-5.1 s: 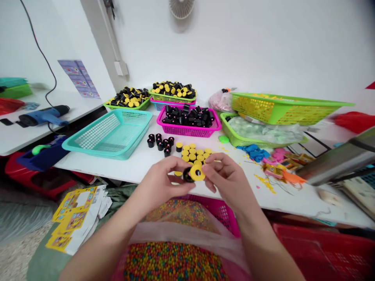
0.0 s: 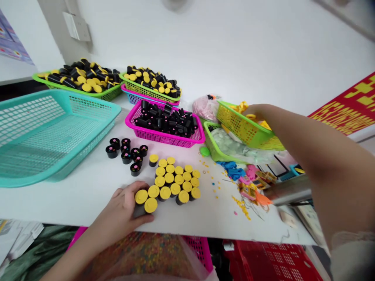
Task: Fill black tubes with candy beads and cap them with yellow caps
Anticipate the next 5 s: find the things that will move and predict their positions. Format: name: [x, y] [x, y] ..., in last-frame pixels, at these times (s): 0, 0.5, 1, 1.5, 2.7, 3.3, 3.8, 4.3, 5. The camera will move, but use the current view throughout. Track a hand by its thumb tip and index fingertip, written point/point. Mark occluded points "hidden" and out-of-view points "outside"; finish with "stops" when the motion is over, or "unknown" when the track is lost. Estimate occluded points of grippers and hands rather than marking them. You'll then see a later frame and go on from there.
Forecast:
bunch of yellow caps: hidden [304, 78] [230, 160] [218, 175] [242, 220] stops
black tube: hidden hidden hidden hidden [126, 166] outside outside outside outside
yellow flip cap: hidden hidden hidden hidden [181, 202] [178, 241] outside outside outside
left hand: [148, 212]/[145, 187] [148, 211]/[145, 185] [150, 211]/[144, 183] [150, 211]/[144, 182] [135, 172]/[127, 158] outside outside [139, 270]/[150, 246] outside

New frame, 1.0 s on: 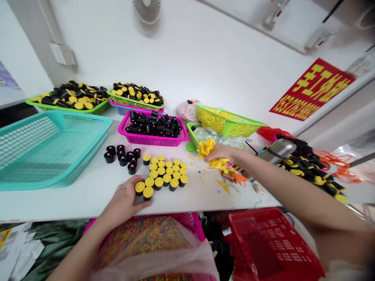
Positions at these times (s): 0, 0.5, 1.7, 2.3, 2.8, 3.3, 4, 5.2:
bunch of yellow caps: [206, 149] [202, 164] [207, 175] stops
black tube: hidden hidden [124, 167] [154, 232] [150, 230] [152, 239] [153, 238] [134, 199]
yellow flip cap: hidden hidden [169, 181] [169, 204] [153, 232] [148, 235] [155, 238] [134, 195]
left hand: [149, 199]/[141, 178] [149, 198]/[141, 177] [133, 170]/[124, 160] [162, 243]/[152, 232] [146, 242]/[149, 229] [144, 216]/[150, 209] [152, 241]/[155, 233] [130, 164]/[129, 155]
right hand: [206, 160]/[206, 156] [207, 173]/[202, 159] [162, 179]/[163, 167] [175, 200]/[170, 204] [159, 249]/[149, 258] [159, 240]/[150, 242] [150, 246]/[143, 221] [211, 175]/[211, 172]

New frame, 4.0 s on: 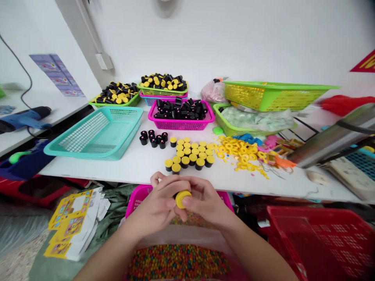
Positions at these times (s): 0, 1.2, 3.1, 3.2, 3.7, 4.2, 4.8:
black tube: [182, 201] [165, 168] stops
yellow flip cap: [183, 199] [164, 163] stops
black tube: hidden [156, 142] [179, 193] [181, 195] [189, 205] [187, 202] [162, 170]
yellow flip cap: hidden [250, 158] [181, 185] [182, 186] [191, 196] [188, 200] [161, 166]
left hand: [181, 199]/[183, 193] [159, 144]/[158, 137] [177, 176]/[174, 172] [179, 175]/[176, 172] [184, 189]/[186, 181] [181, 207]/[197, 197] [163, 172]/[152, 152]
right hand: [179, 201]/[173, 184] [243, 156]/[242, 154] [184, 198]/[183, 184] [184, 201]/[182, 184] [197, 202]/[194, 194] [187, 206]/[179, 178] [232, 164]/[229, 159]

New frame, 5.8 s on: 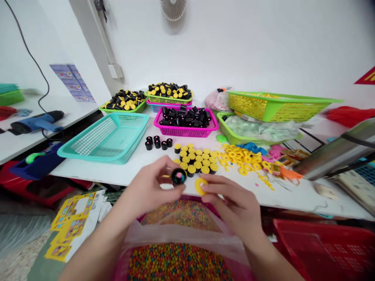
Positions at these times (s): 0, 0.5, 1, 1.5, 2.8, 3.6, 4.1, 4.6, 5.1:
black tube: [178, 177] [183, 204] [182, 219] [193, 229] [169, 179] stops
yellow flip cap: [201, 186] [191, 202] [183, 210] [191, 220] hidden [170, 175] stops
black tube: hidden hidden hidden hidden [171, 143] [176, 140] [178, 191] [180, 207] [175, 205]
yellow flip cap: hidden hidden hidden hidden hidden [221, 176] [209, 203] [200, 225] [180, 204]
left hand: [182, 182]/[177, 172] [190, 217]/[196, 194] [176, 194]/[186, 197] [183, 206]/[194, 208] [173, 170]/[165, 163] [179, 146]/[180, 140] [178, 197]/[186, 182] [191, 217]/[185, 205] [180, 217]/[175, 195]
right hand: [206, 195]/[204, 189] [195, 213]/[191, 206] [183, 228]/[179, 206] [196, 239]/[189, 220] [222, 165]/[221, 169] [229, 172]/[229, 167] [197, 223]/[190, 215] [208, 221]/[204, 222] [187, 207]/[181, 193]

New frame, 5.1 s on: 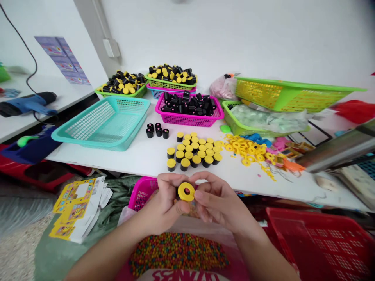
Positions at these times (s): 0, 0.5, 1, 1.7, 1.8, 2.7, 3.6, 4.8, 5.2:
black tube: [182, 192] [183, 189] [187, 199] [200, 204] [200, 204] [207, 209] [173, 168] hidden [174, 168]
yellow flip cap: [186, 191] [185, 191] [183, 197] [186, 191] [188, 190] [197, 206] [168, 164] [174, 163] [174, 163]
black tube: hidden hidden hidden hidden hidden hidden hidden [186, 181] [185, 202]
yellow flip cap: hidden hidden hidden hidden hidden hidden [225, 142] [193, 179] [187, 196]
left hand: [186, 204]/[181, 182] [184, 194]/[183, 188] [178, 186]/[177, 182] [190, 175]/[191, 178] [187, 174]/[191, 178] [196, 213]/[201, 198] [173, 170]/[166, 159] [198, 196]/[195, 180] [179, 185]/[185, 178]
right hand: [195, 194]/[187, 180] [192, 194]/[186, 191] [191, 226]/[189, 198] [202, 208]/[197, 184] [202, 207]/[197, 185] [201, 205]/[192, 176] [219, 142]/[223, 147] [210, 186]/[196, 177] [189, 223]/[188, 191]

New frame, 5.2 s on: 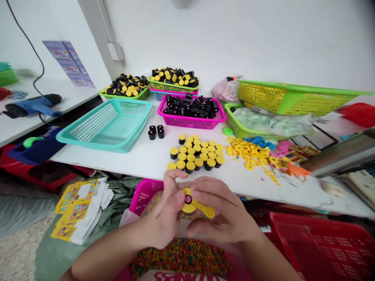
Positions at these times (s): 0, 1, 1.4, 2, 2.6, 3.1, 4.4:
black tube: [187, 206] [195, 212] [181, 179] [172, 167] stops
yellow flip cap: [189, 201] [199, 213] [182, 176] [171, 163] stops
black tube: hidden hidden hidden [154, 135] [153, 142] hidden [203, 224]
yellow flip cap: hidden hidden hidden [237, 143] [238, 168] [204, 198] [200, 207]
left hand: [181, 189]/[187, 181] [192, 221]/[204, 210] [173, 182]/[173, 161] [167, 160]/[157, 139] [157, 141]/[148, 127] unknown
right hand: [191, 228]/[191, 196] [203, 224]/[185, 189] [213, 167]/[208, 162] [239, 146]/[234, 145] [242, 169]/[241, 164] [211, 187]/[214, 193] [204, 226]/[206, 203]

